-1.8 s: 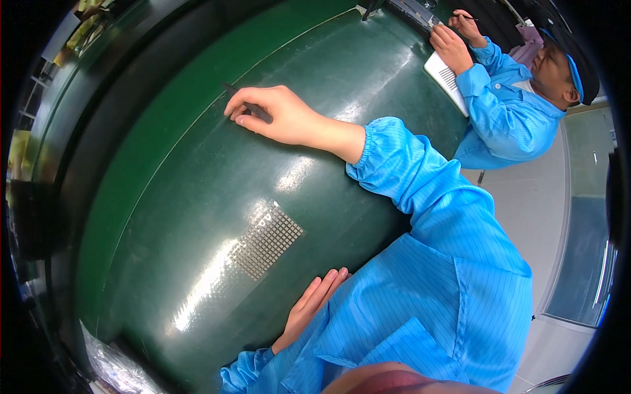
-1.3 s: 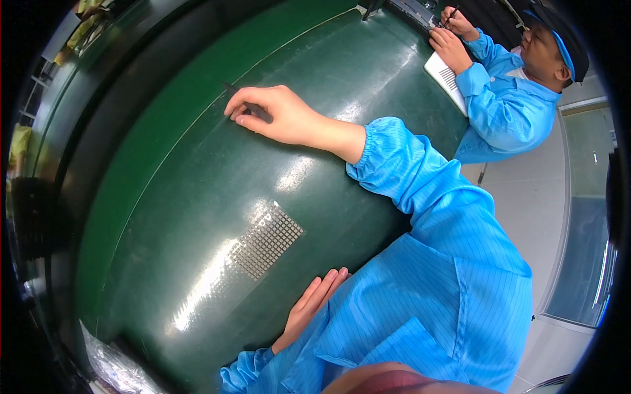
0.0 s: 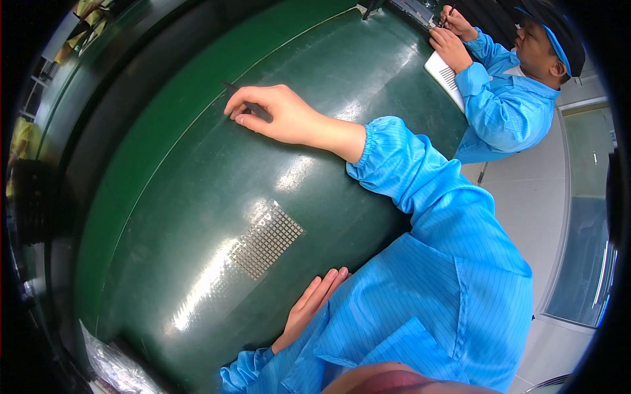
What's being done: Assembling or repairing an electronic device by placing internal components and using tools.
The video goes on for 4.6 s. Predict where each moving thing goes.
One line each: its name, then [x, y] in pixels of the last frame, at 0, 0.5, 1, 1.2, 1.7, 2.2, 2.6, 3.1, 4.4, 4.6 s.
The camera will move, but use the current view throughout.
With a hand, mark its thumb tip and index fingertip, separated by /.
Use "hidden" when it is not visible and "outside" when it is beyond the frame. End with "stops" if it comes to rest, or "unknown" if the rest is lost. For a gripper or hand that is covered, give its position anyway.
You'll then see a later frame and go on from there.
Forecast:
black tweezers: [248, 104] [249, 105] [250, 105] [250, 103] [287, 64] [335, 19] [428, 24] [437, 52] [423, 5] [396, 25]
black and silver tablet chassis: [412, 11] [412, 11] [412, 11] [412, 11] [412, 11] [412, 11] [412, 11] [412, 11] [361, 42] [345, 59]

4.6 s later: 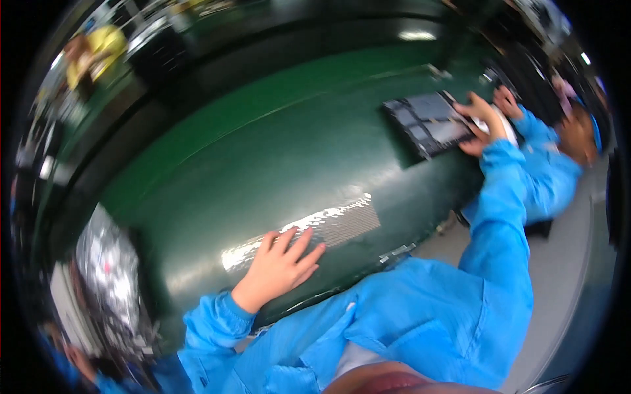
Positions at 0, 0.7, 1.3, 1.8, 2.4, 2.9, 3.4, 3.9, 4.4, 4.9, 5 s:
black tweezers: [475, 105] [332, 117] [339, 139] [358, 162] [326, 201] [329, 203] [299, 188] [296, 189] [320, 195] [322, 206] [326, 211]
black and silver tablet chassis: [430, 123] [283, 160] [275, 174] [272, 185] stops
left hand: [313, 264]/[322, 245] [343, 271]/[347, 244] [342, 267]/[345, 234] [335, 270]/[327, 231] [338, 271]/[319, 230] [338, 273]/[319, 230] [334, 270]/[310, 231] stops
right hand: [457, 107]/[471, 95] [312, 133]/[331, 111] [329, 144]/[324, 126] [358, 160]/[338, 159] [318, 215]/[314, 202] [322, 217]/[317, 205] [291, 201]/[287, 189] [289, 200]/[285, 188] [311, 212]/[307, 196] [315, 220]/[311, 208] [317, 225]/[313, 214]

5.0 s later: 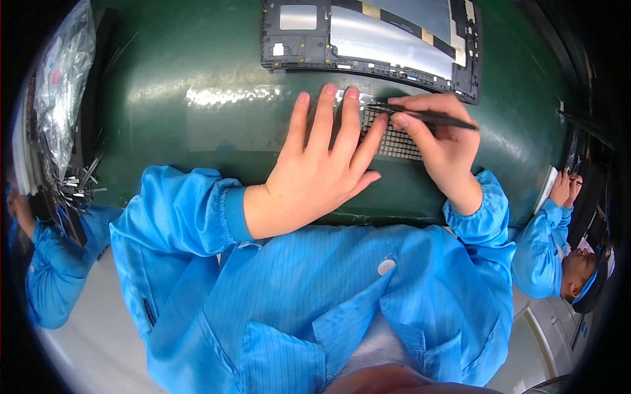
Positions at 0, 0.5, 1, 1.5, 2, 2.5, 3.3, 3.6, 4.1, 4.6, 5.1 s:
black tweezers: [424, 115] [439, 69] [438, 72] [443, 74] [429, 110] [423, 118] [488, 92] [487, 90] [490, 97] [424, 111] [493, 93]
right hand: [399, 119]/[404, 102] [415, 70]/[420, 51] [413, 72]/[418, 53] [413, 76]/[419, 57] [407, 118]/[412, 99] [397, 120]/[400, 107] [474, 90]/[479, 75] [471, 89]/[475, 74] [469, 92]/[477, 77] [400, 118]/[402, 102] [477, 93]/[482, 81]

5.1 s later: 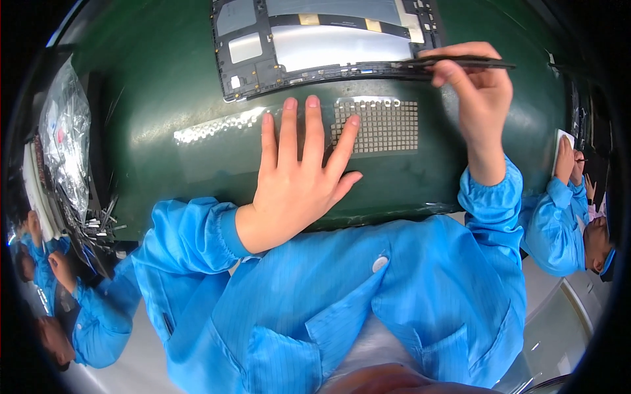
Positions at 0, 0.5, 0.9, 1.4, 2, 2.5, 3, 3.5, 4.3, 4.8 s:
black tweezers: [458, 62] [463, 69] [466, 74] [388, 108] [401, 98] outside outside outside outside [554, 49]
left hand: [347, 175]/[358, 122] [345, 175]/[357, 122] [344, 177]/[361, 127] [349, 178]/[359, 127] [351, 177]/[362, 126] [357, 181]/[364, 130] [359, 179]/[365, 128] unknown

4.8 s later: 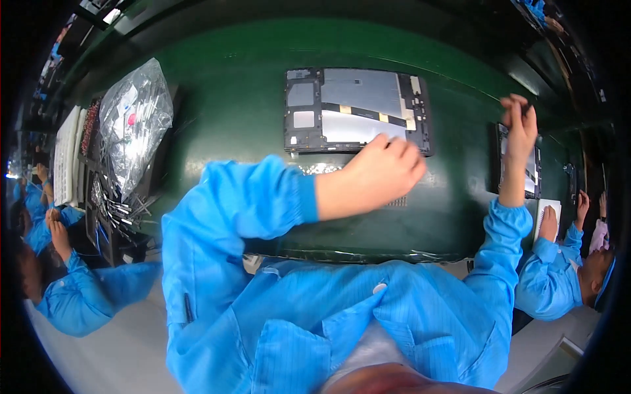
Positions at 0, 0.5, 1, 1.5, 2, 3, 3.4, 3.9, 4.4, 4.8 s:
black tweezers: [523, 110] [542, 179] [505, 138] [428, 105] [463, 129] [397, 174] [396, 130] [384, 126] [396, 171] [393, 174]
black and silver tablet chassis: [356, 111] [332, 71] [290, 9] [287, 10] [287, 10] hidden hidden hidden hidden hidden
black and silver tablet chassis: [519, 163] [512, 158] [464, 120] [364, 105] [357, 113] stops
left hand: [395, 179]/[413, 160] [364, 148]/[367, 132] [274, 43]/[282, 27] [316, 164]/[332, 140] [351, 244]/[374, 201] [368, 235]/[372, 186] stops
right hand: [515, 103]/[510, 97] [537, 172]/[542, 176] [495, 135]/[506, 130] [409, 103]/[430, 99] [445, 129]/[444, 120] [383, 182]/[385, 171] [381, 140]/[383, 125] [372, 132]/[374, 118] [385, 177]/[387, 163] [381, 182]/[382, 169]

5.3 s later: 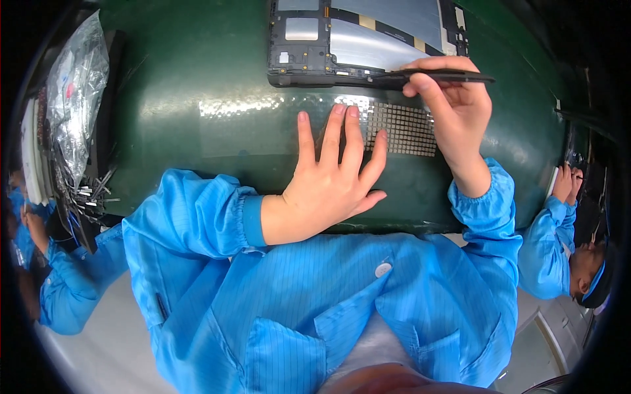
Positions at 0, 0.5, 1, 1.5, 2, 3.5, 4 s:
black tweezers: [436, 76] [429, 71] [422, 124] [414, 140] [482, 89] [414, 143] [491, 91]
right hand: [416, 82]/[421, 64] [409, 74]/[414, 56] [404, 133]/[407, 114] [393, 142]/[397, 128] [471, 89]/[475, 78] [390, 146]/[395, 131] [484, 91]/[486, 81]

